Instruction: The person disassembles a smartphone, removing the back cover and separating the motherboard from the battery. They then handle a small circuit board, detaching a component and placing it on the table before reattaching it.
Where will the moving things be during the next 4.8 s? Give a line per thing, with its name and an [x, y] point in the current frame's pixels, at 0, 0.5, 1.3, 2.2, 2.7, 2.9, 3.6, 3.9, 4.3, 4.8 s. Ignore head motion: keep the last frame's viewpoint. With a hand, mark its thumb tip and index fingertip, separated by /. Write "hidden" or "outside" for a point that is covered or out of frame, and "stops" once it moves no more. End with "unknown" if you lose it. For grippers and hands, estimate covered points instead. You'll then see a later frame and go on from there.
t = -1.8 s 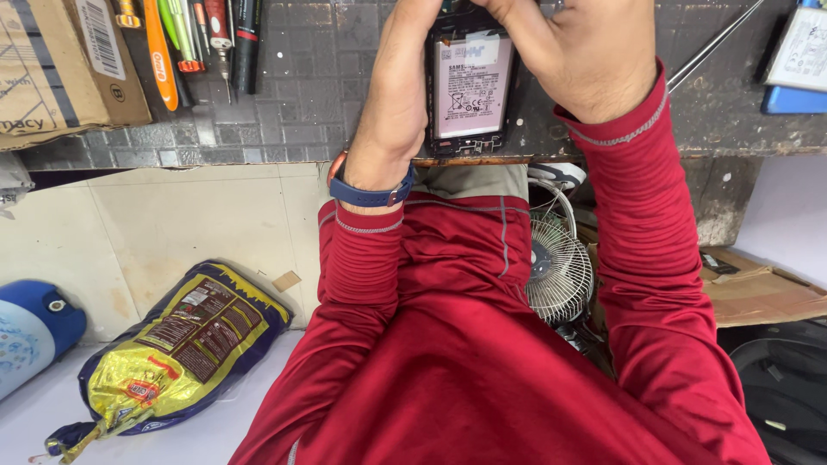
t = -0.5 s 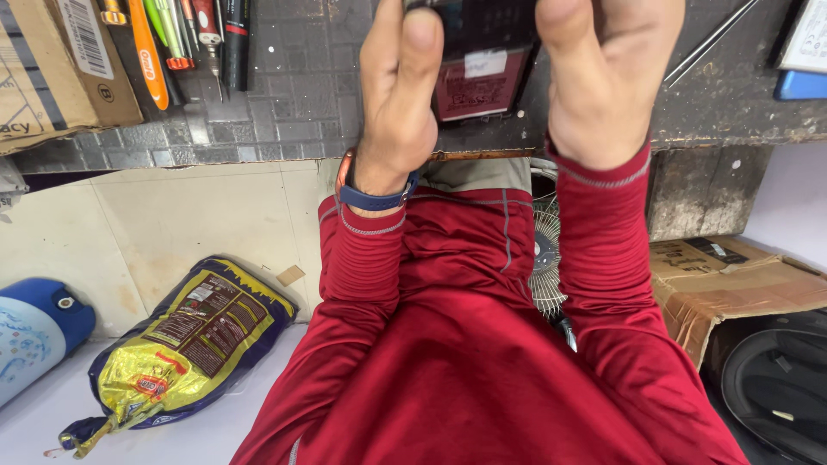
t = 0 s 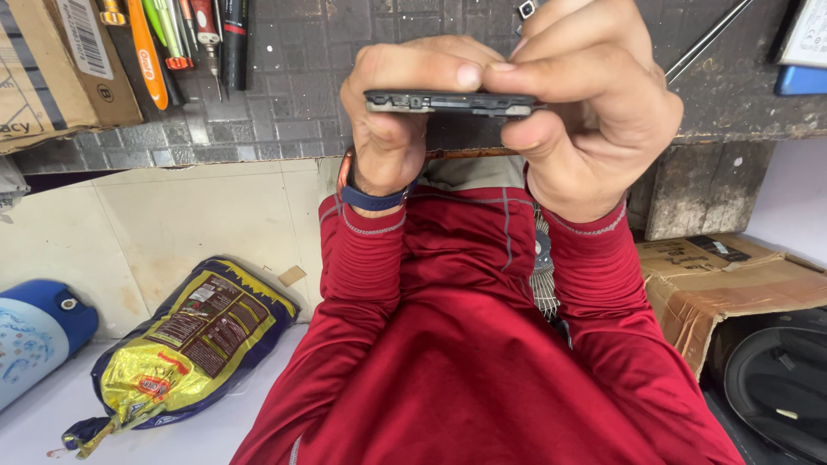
opened black smartphone: [450, 103] [392, 132] [461, 55] [477, 60] [471, 58] [457, 50] [436, 38] [456, 52] [391, 86] [471, 79]
teal motherboard: hidden hidden outside [444, 9] [433, 16] [405, 12] outside outside [344, 100] [272, 101]
left hand: [377, 137]/[459, 70] [304, 148]/[381, 100] [446, 10]/outside [467, 19]/outside [462, 19]/outside [447, 2]/outside [373, 0]/outside [361, 9]/outside [280, 52]/outside [204, 98]/[256, 62]
right hand: [502, 137]/[514, 70] [422, 140]/[465, 114] outside [500, 11]/outside outside unknown

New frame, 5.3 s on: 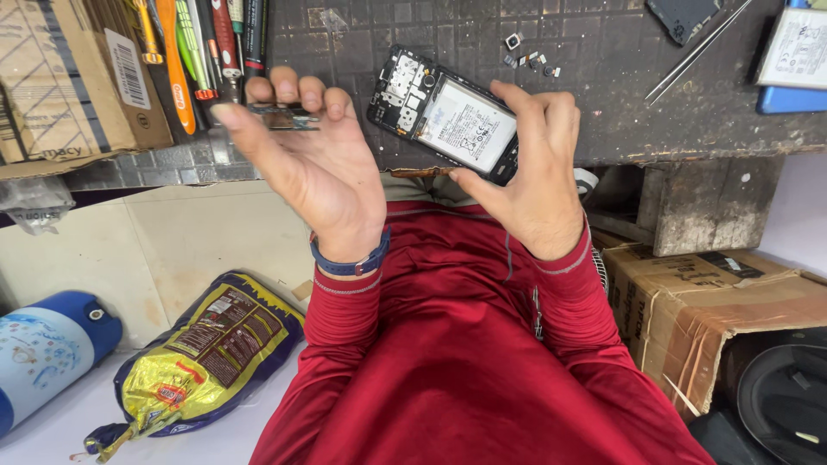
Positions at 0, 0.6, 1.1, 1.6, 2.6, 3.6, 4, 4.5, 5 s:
opened black smartphone: [450, 116] [487, 89] [507, 52] [487, 79] stops
teal motherboard: [278, 118] [425, 154] [424, 22] outside [442, 11] [577, 76] [595, 85] [537, 43] [535, 70]
square camera module: [513, 41] [513, 41] [513, 41] [513, 41] [526, 41] [626, 209] [614, 212] [588, 102] [587, 135]
left hand: [223, 125]/[269, 106] [424, 176]/[406, 139] [439, 30]/[396, 11] outside [440, 39]/outside [560, 118]/[594, 83] [545, 104]/[558, 36] [521, 61]/[538, 7] [534, 91]/[541, 27]
right hand: [456, 176]/[501, 88] [533, 125]/[570, 1] [553, 61]/outside outside outside [736, 100]/[786, 90] [708, 105]/[766, 85] [634, 7]/outside [638, 34]/[651, 29]

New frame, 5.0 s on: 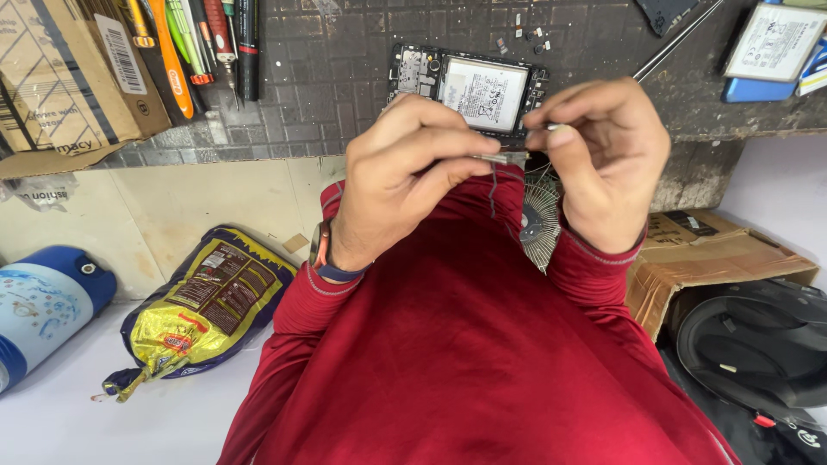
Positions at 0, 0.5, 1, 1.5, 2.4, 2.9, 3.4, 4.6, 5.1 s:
teal motherboard: [483, 159] [483, 206] [491, 220] [487, 221] [490, 232] [492, 231] [502, 227] [504, 235] [478, 192]
square camera module: [553, 125] [510, 196] hidden hidden hidden hidden hidden hidden [501, 201]
left hand: [484, 167]/[486, 139] [486, 224]/[501, 218] [478, 233]/[492, 224] [477, 234]/[485, 223] [474, 251]/[476, 247] [477, 249]/[479, 243] [490, 241]/[495, 239] [491, 248]/[490, 247] [475, 207]/[474, 180]
right hand: [554, 125]/[563, 122] [516, 192]/[532, 187] [510, 213]/[519, 204] [473, 212]/[498, 204] [470, 231]/[501, 207] [472, 227]/[502, 208] [481, 241]/[507, 209] [484, 222]/[506, 217] [482, 170]/[512, 176]

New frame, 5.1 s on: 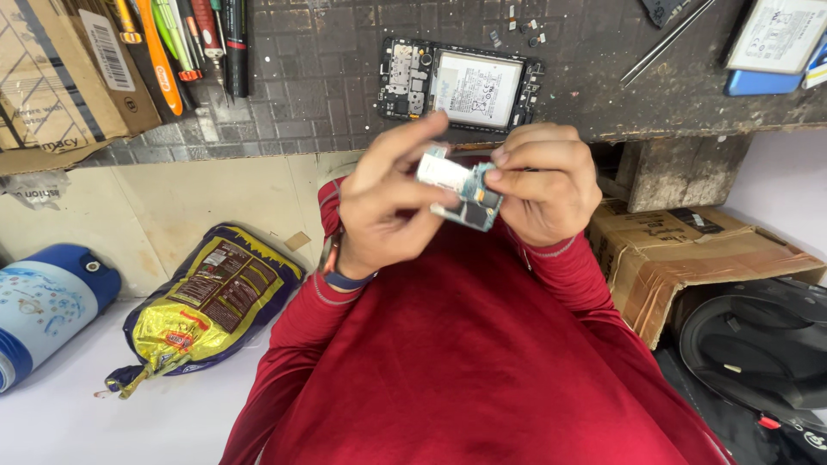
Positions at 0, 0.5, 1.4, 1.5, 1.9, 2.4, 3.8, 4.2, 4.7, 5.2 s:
teal motherboard: [459, 189] [433, 144] [425, 130] [423, 130] [422, 132] [417, 131] [421, 127] [415, 119] [411, 111] [418, 108]
tiny dark phone component: [495, 37] [495, 37] hidden hidden hidden hidden hidden hidden hidden [502, 91]
left hand: [456, 204]/[451, 176] [439, 149]/[433, 127] [432, 132]/[424, 107] [431, 133]/[423, 107] [430, 134]/[421, 112] [427, 136]/[420, 114] [432, 133]/[420, 111] [425, 122]/[416, 103] [425, 119]/[418, 95] [432, 110]/[431, 81]
right hand: [466, 166]/[494, 172] [497, 114]/[532, 80] [504, 43]/[503, 32] [507, 41]/[507, 28] [507, 42]/[509, 20] [496, 34]/[505, 21] [488, 44]/[497, 27] [483, 40]/[488, 15] [490, 37]/[493, 13] [510, 88]/[513, 82]

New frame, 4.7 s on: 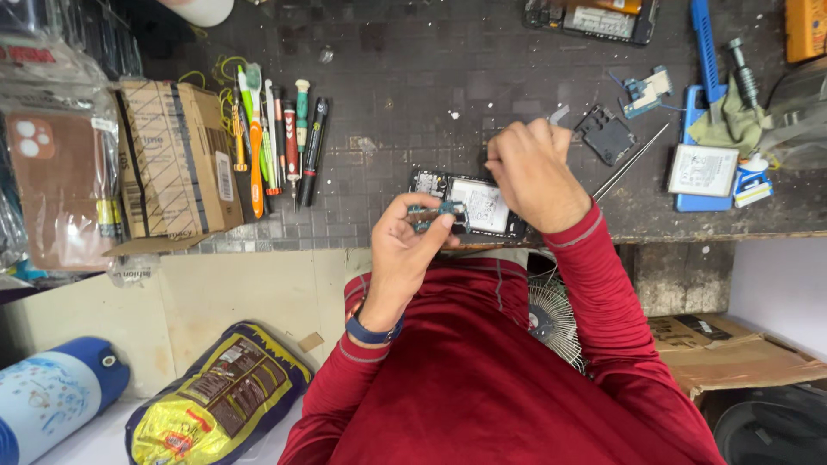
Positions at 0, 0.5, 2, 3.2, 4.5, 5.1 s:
teal motherboard: [437, 213] [442, 211] [456, 217] [458, 227] [470, 260] [473, 271]
tiny dark phone component: hidden [503, 200] [488, 212] [486, 225] [494, 255] hidden
left hand: [447, 219]/[442, 202] [453, 212]/[452, 193] [467, 218]/[466, 195] [473, 231]/[470, 207] [488, 256]/[477, 248] [490, 268]/[484, 258]
right hand: [493, 166]/[494, 151] [509, 196]/[510, 193] [495, 215]/[497, 206] [487, 223]/[496, 216] [490, 254]/[508, 245] [496, 265]/[516, 254]

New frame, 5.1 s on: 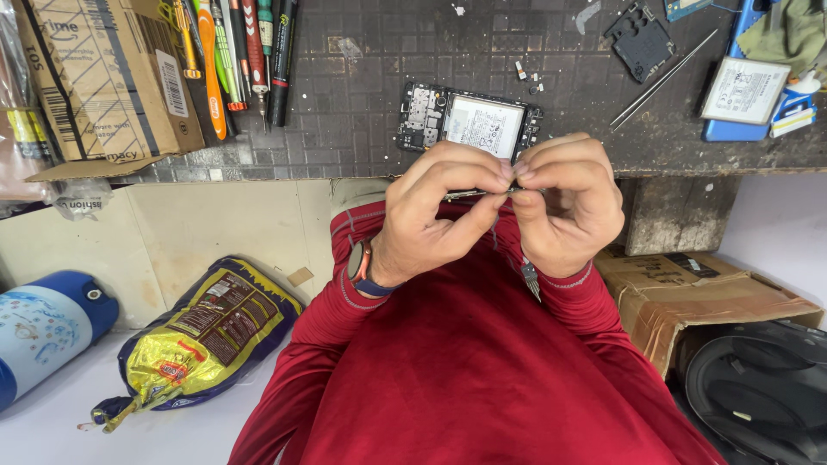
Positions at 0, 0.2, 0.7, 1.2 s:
teal motherboard: [481, 194] [481, 194] [474, 197] [478, 173]
left hand: [500, 191]/[496, 177] [501, 191]/[497, 177] [496, 189]/[489, 184] [491, 181]/[483, 158]
right hand: [509, 187]/[533, 174] [509, 187]/[533, 174] [502, 189]/[524, 180] [508, 177]/[528, 157]

